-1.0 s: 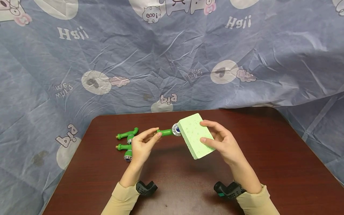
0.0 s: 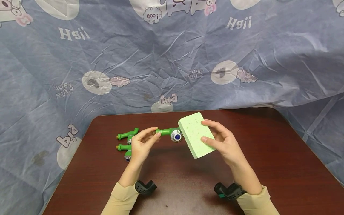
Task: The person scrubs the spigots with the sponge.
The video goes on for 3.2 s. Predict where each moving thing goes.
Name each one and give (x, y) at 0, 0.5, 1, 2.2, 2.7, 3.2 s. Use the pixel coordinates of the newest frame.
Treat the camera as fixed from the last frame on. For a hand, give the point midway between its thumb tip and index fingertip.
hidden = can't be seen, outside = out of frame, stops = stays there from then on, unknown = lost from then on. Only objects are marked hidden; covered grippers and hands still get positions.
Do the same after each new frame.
green spigot with chrome knob: (173, 133) (170, 132) (167, 132) (162, 138) stops
light green sponge: (197, 135) (199, 132) (203, 128) (205, 134) stops
left hand: (162, 132) (159, 129) (157, 129) (155, 135) (155, 136) (153, 133)
right hand: (205, 132) (207, 129) (210, 124) (211, 130) stops

